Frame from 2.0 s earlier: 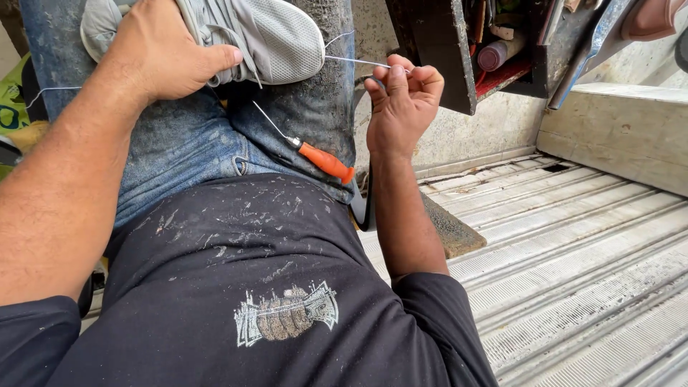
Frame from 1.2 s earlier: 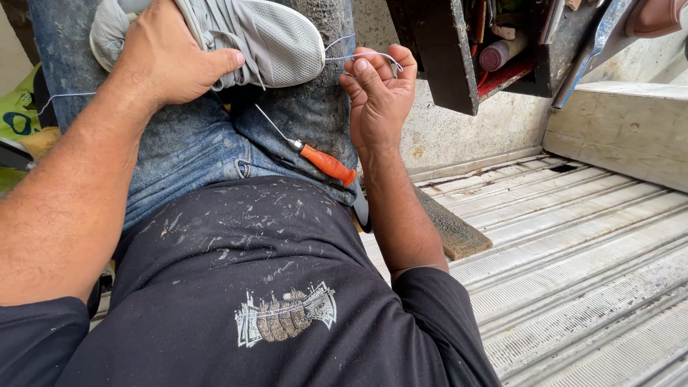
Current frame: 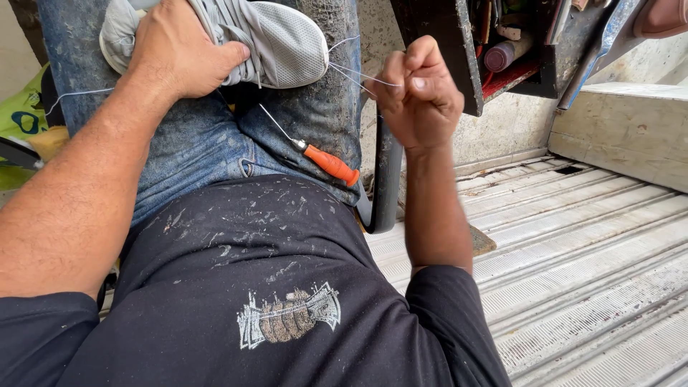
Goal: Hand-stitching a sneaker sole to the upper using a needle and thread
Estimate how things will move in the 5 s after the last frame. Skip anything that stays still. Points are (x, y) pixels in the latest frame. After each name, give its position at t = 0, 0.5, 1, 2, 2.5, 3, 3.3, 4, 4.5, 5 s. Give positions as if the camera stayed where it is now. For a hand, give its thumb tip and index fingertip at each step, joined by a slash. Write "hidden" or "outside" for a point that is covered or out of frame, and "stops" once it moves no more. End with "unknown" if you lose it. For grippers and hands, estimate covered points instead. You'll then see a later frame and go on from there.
light gray sneaker: (226, 37) (223, 35) (223, 44) (215, 48) (209, 45) (219, 40) (224, 38) (230, 24) (238, 26) (233, 23)
orange-handled stitching awl: (316, 155) (316, 155) (316, 155) (316, 155) (316, 155) (316, 155) (316, 155) (316, 155) (322, 149) (385, 127)
white thread: (357, 73) (380, 77) (358, 44) (135, 63) (96, 88) (95, 73) (348, 49) (357, 50) (374, 109) (374, 109)
left hand: (245, 47)/(195, 11) (233, 43)/(204, 10) (243, 71)/(194, 14) unknown
right hand: (406, 86)/(409, 72) (474, 126)/(470, 104) (353, 69)/(371, 14) (307, 60)/(347, 50) (304, 56)/(338, 62) (317, 70)/(344, 37) (326, 71)/(331, 25) (305, 65)/(322, 30) (318, 172)/(323, 143) (379, 139)/(378, 118)

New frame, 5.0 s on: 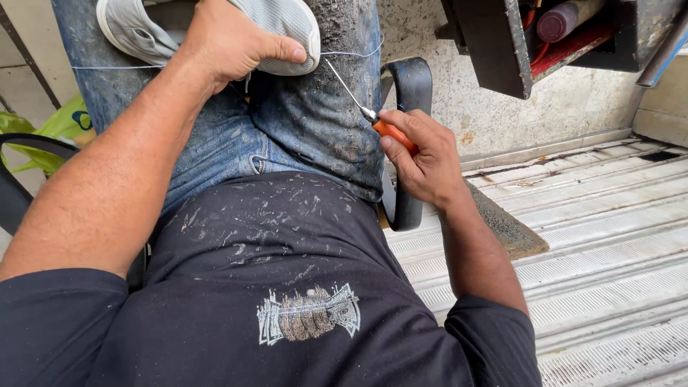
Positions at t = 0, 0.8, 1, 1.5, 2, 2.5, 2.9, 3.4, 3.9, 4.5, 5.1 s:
light gray sneaker: (228, 19) (226, 21) (221, 28) (235, 23) (256, 34) (257, 37) (257, 37) (261, 43) stops
orange-handled stitching awl: (383, 127) (384, 150) (376, 164) (369, 158) (380, 140) (378, 139) (377, 138) (392, 132) (399, 116) (400, 124) (400, 124)
left hand: (307, 55)/(269, 24) (274, 70)/(273, 34) (256, 79)/(265, 40) (278, 65)/(285, 36) (298, 62)/(300, 42) (297, 63)/(300, 41) (298, 64)/(302, 45) (317, 88)/(266, 71) (323, 81)/(266, 68) (325, 79)/(271, 58) (324, 80)/(265, 69)
right hand: (383, 138)/(382, 114) (376, 164)/(382, 135) (376, 173)/(375, 147) (375, 166)/(372, 140) (379, 151)/(380, 125) (377, 150)/(378, 124) (376, 146)/(376, 123) (392, 140)/(387, 118) (400, 122)/(394, 104) (400, 131)/(394, 108) (400, 129)/(393, 108)

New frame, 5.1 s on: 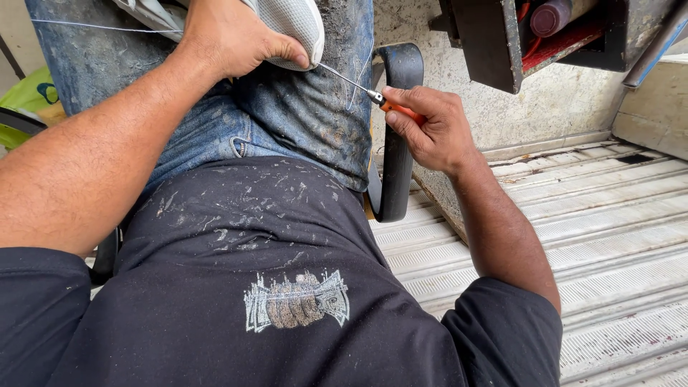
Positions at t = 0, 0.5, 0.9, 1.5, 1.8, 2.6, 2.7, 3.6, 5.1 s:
light gray sneaker: (245, 11) (247, 13) (247, 9) (238, 6) outside (165, 39) (156, 37) (143, 57) (74, 44)
orange-handled stitching awl: (389, 106) (391, 97) (384, 93) (375, 93) (400, 94) (406, 108) (406, 105) (380, 81) (350, 72)
left hand: (312, 58)/(248, 43) (312, 56)/(248, 42) (312, 49)/(251, 36) (311, 45)/(253, 31) (287, 36)/outside (279, 74)/(303, 48) (276, 75)/(309, 51) (276, 48)/(316, 26) (269, 36)/(304, 29)
right hand: (388, 114)/(383, 91) (388, 103)/(384, 83) (382, 98)/(380, 82) (371, 98)/(368, 81) (396, 103)/(394, 80) (399, 115)/(398, 97) (400, 115)/(398, 96) (383, 91)/(353, 56) (337, 88)/(331, 66)

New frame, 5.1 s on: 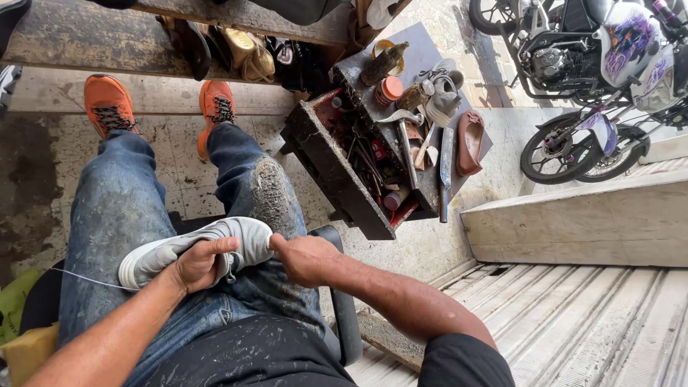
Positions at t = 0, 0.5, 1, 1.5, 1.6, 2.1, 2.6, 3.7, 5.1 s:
light gray sneaker: (200, 249) (195, 230) (203, 226) (204, 226) (204, 226) (204, 226) (204, 226) (204, 226) (203, 240)
orange-handled stitching awl: (292, 254) (309, 216) (308, 215) (307, 218) (308, 218) (309, 217) (311, 219) (302, 217) (304, 216)
white thread: (95, 281) (95, 281) (95, 281) (170, 226) (168, 228) (124, 238) (189, 228) (138, 210) (83, 287)
left hand: (245, 243)/(262, 237) (229, 190)/(256, 202) (240, 214)/(247, 218) (141, 232)/(137, 206) (122, 231)/(128, 215) (56, 239)/(44, 223) (187, 211)/(200, 212) (80, 227)/(108, 173) (215, 195)/(250, 209)
right hand: (287, 263)/(280, 253) (273, 213)/(279, 211) (272, 214)/(275, 213) (276, 214)/(276, 212) (277, 213)/(276, 212) (278, 212)/(278, 212) (278, 214)/(278, 212) (181, 256)/(145, 238) (277, 221)/(279, 209)

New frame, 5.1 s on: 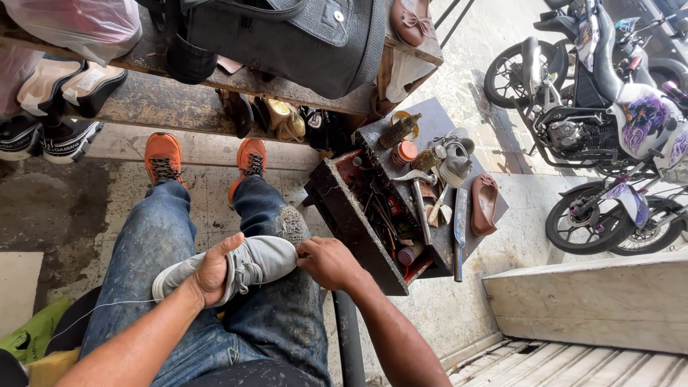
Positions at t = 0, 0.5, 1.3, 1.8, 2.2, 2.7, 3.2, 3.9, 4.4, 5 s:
light gray sneaker: (229, 269) (227, 273) (214, 271) (227, 265) (226, 263) (229, 271) (236, 262) (233, 263) (246, 265) (251, 260)
orange-handled stitching awl: (320, 259) (331, 264) (328, 272) (336, 276) (340, 268) (341, 296) (270, 347) stops
white thread: (120, 303) (115, 308) (111, 309) (234, 282) (302, 267) (310, 261) (311, 262) (310, 267) (314, 276) (330, 261)
left hand: (243, 233)/(272, 249) (261, 245)/(279, 255) (266, 266)/(266, 263) (255, 258)/(256, 251) (244, 261)/(248, 251) (244, 264)/(238, 259) (236, 281)/(219, 257) (240, 281)/(214, 256) (255, 276)/(237, 254) (253, 273)/(236, 250)
right hand: (295, 262)/(298, 252) (290, 266)/(299, 263) (295, 262)/(299, 262) (295, 264)/(317, 280) (327, 264)/(316, 265) (332, 299)/(329, 294) (323, 269)/(333, 264) (334, 261)/(343, 259) (362, 272)/(352, 261) (343, 269)/(355, 274)

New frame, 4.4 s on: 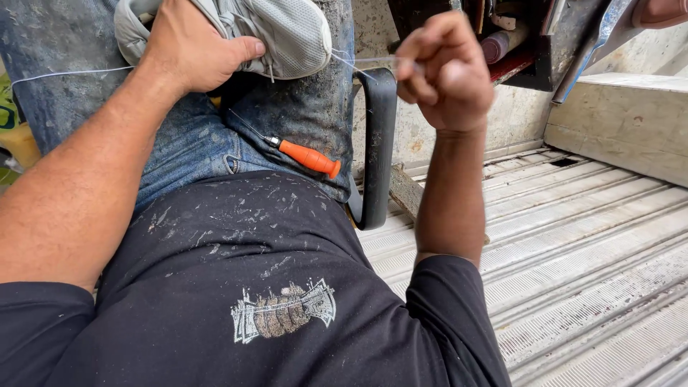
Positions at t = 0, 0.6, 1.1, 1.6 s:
white thread: (355, 68) (385, 35) stops
left hand: (261, 42)/outside (257, 37)/outside (256, 37)/outside (238, 34)/outside
right hand: (443, 73)/(429, 46) (405, 54)/(421, 65) (443, 26)/(447, 18) (400, 42)/(464, 5)

